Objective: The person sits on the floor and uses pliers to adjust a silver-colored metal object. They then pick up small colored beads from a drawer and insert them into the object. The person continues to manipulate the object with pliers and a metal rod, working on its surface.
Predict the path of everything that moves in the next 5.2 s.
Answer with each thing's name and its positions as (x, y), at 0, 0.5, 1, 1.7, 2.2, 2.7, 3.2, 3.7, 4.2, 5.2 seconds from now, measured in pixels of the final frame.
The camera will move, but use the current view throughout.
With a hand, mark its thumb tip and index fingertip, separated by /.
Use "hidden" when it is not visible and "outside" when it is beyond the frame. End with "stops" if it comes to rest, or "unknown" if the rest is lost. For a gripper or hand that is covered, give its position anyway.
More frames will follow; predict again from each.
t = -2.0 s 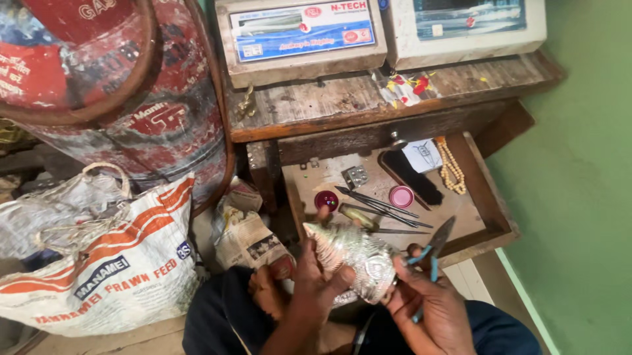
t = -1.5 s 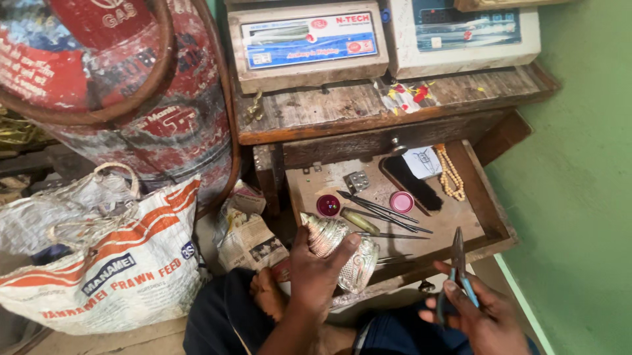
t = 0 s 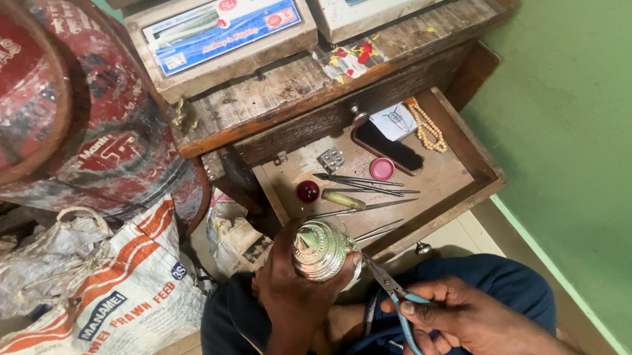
silver conical crown ornament: (322, 252) (319, 246) (291, 247) (308, 250) (307, 253) (303, 253) (274, 262) (340, 257) (340, 262) (341, 273)
blue-handled pliers: (397, 295) (393, 284) (436, 253) (396, 262) (390, 265) (380, 266) (430, 280) (422, 317) (415, 317) (411, 330)
left hand: (357, 255)/(300, 221) (352, 251)/(301, 218) (316, 239)/(285, 226) (339, 242)/(287, 216) (338, 250)/(286, 215) (334, 253)/(275, 211) (286, 256)/(271, 234) (361, 265)/(342, 232) (372, 273)/(340, 223) (371, 287)/(334, 233)
right hand: (410, 318)/(388, 313) (402, 300)/(381, 300) (448, 264)/(421, 264) (415, 292)/(404, 250) (416, 296)/(393, 245) (415, 307)/(380, 246) (439, 304)/(424, 286) (437, 344)/(417, 328) (432, 341)/(409, 327) (429, 346)/(406, 333)

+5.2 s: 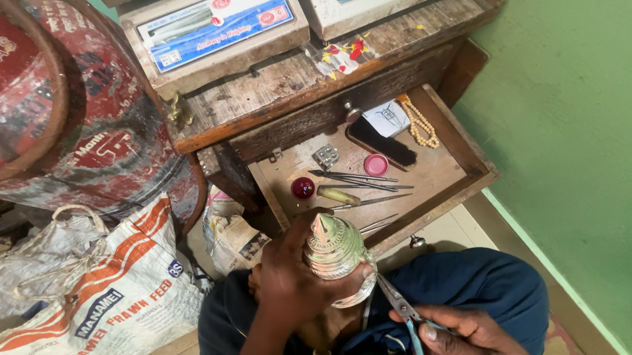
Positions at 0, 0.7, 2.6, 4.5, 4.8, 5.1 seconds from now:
silver conical crown ornament: (339, 256) (322, 242) (327, 247) (339, 235) (350, 241) (351, 251)
blue-handled pliers: (408, 316) hidden (428, 319) hidden (455, 294) (430, 288)
left hand: (368, 270)/(331, 218) (331, 250)/(322, 217) (346, 264)/(329, 214) (347, 240)/(341, 206) (362, 257)/(354, 212) (366, 252)/(329, 212)

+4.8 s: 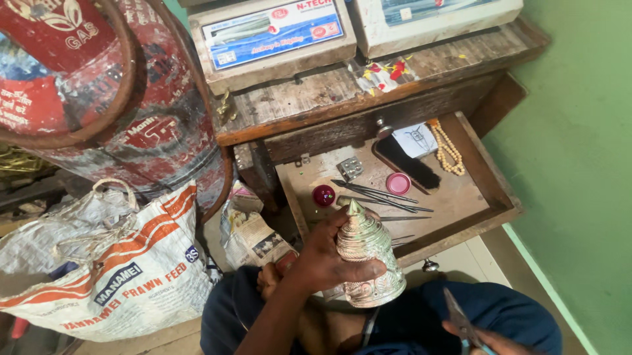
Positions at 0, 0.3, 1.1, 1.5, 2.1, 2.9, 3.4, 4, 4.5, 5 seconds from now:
silver conical crown ornament: (367, 254) (366, 265) (369, 280) (363, 287) (353, 286) (369, 302) (366, 303) (369, 312) (364, 312) (369, 305)
blue-handled pliers: (464, 328) (439, 317) (432, 322) (429, 333) (493, 323) (470, 293) (445, 300) (446, 308) (514, 276) outside
left hand: (378, 271)/(374, 226) (382, 268)/(348, 223) (393, 299)/(353, 229) (386, 303)/(358, 230) (362, 291)/(342, 237) (378, 285)/(385, 271) (387, 301)/(377, 271) (389, 322)/(356, 265) (367, 313)/(384, 286) (376, 319)/(381, 279)
right hand: (462, 352)/(444, 336) (452, 340)/(442, 317) (445, 346)/(432, 331) (444, 351)/(423, 333) (512, 340)/(493, 328) (491, 322)/(475, 281) (491, 333)/(449, 289) (492, 350)/(448, 293) (522, 294)/(502, 255) outside/(459, 351)

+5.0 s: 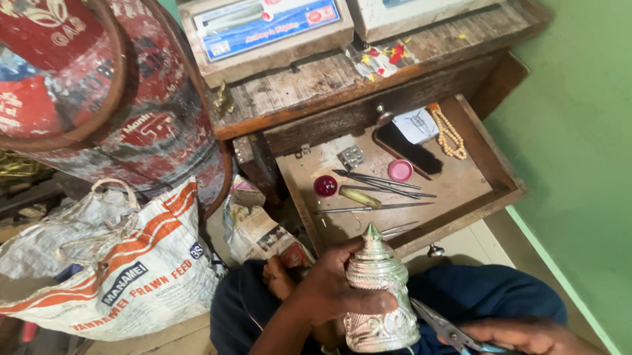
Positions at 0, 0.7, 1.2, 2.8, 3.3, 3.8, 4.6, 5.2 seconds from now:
silver conical crown ornament: (378, 293) (382, 294) (386, 288) (387, 289) (393, 308) (386, 310) (378, 298) (393, 304)
blue-handled pliers: (457, 338) (454, 340) (455, 339) (500, 329) outside outside (511, 352) outside
left hand: (387, 306)/(389, 267) (404, 327)/(388, 251) (417, 327)/(384, 242) (389, 303)/(392, 253) (403, 332)/(410, 277) (401, 342)/(387, 284) (379, 313)/(396, 269) (399, 332)/(407, 271)
right hand: (505, 344)/(468, 333) outside/(453, 343) outside/(453, 345) outside/(507, 340) outside/(484, 348) outside/(469, 352) outside/(504, 348) outside

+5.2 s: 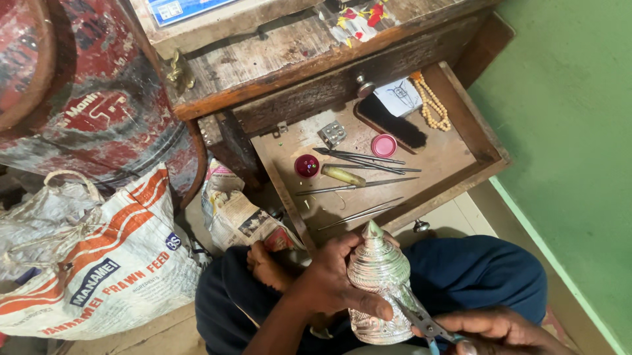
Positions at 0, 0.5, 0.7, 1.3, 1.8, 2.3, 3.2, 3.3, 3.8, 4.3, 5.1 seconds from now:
silver conical crown ornament: (379, 284) (385, 288) (387, 289) (387, 291) (383, 282) (375, 275) (372, 251) (376, 240) (353, 172) (300, 181) (316, 271)
blue-handled pliers: (430, 328) (432, 330) (433, 331) (497, 333) (496, 319) (478, 318) hidden hidden hidden hidden hidden
left hand: (385, 313)/(393, 249) (393, 319)/(401, 253) (395, 321)/(403, 256) (389, 313)/(400, 258) (372, 283)/(386, 247) (374, 297)/(380, 235) (372, 251)/(364, 213) (370, 243)/(351, 194) (374, 243)/(358, 207) (291, 223)/(294, 211) (291, 269)/(301, 272)
right hand: (459, 345)/(428, 329) (465, 336)/(445, 326) (466, 341)/(436, 331) (517, 345)/(484, 328) (529, 326)/(494, 310) (478, 318)/(469, 293) (413, 264)/(406, 242) (416, 251)/(410, 234) (382, 206)/(385, 188) (343, 227)/(348, 196) (418, 178)/(415, 166)

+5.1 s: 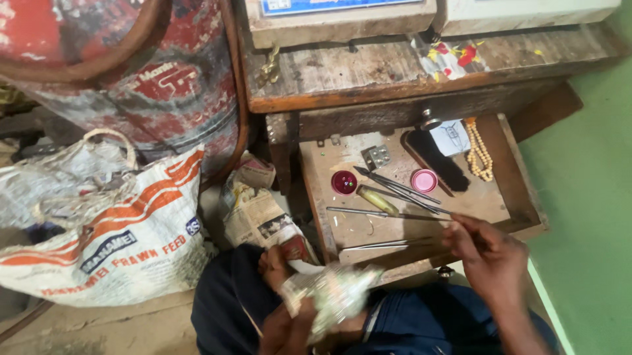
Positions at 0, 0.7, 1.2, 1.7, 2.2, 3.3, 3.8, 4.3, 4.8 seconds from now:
silver conical crown ornament: (331, 296) (349, 284) (312, 289) (328, 284) (329, 285) (348, 290) (352, 292) (350, 292) (354, 295)
left hand: (306, 288)/(313, 292) (322, 291)/(325, 275) (294, 309)/(297, 295) (313, 301)/(321, 285) (314, 300)/(318, 285) (335, 301)/(347, 284) (339, 307)/(351, 285) (338, 307)/(346, 285) (343, 308)/(351, 288)
right hand: (456, 226)/(454, 213) (388, 202)/(383, 190) (355, 187)/(346, 183) (355, 186)/(343, 171) (360, 182)/(353, 173) (343, 172)/(346, 179) (333, 177)/(338, 181) (345, 174)/(345, 176) (340, 179)/(338, 167)

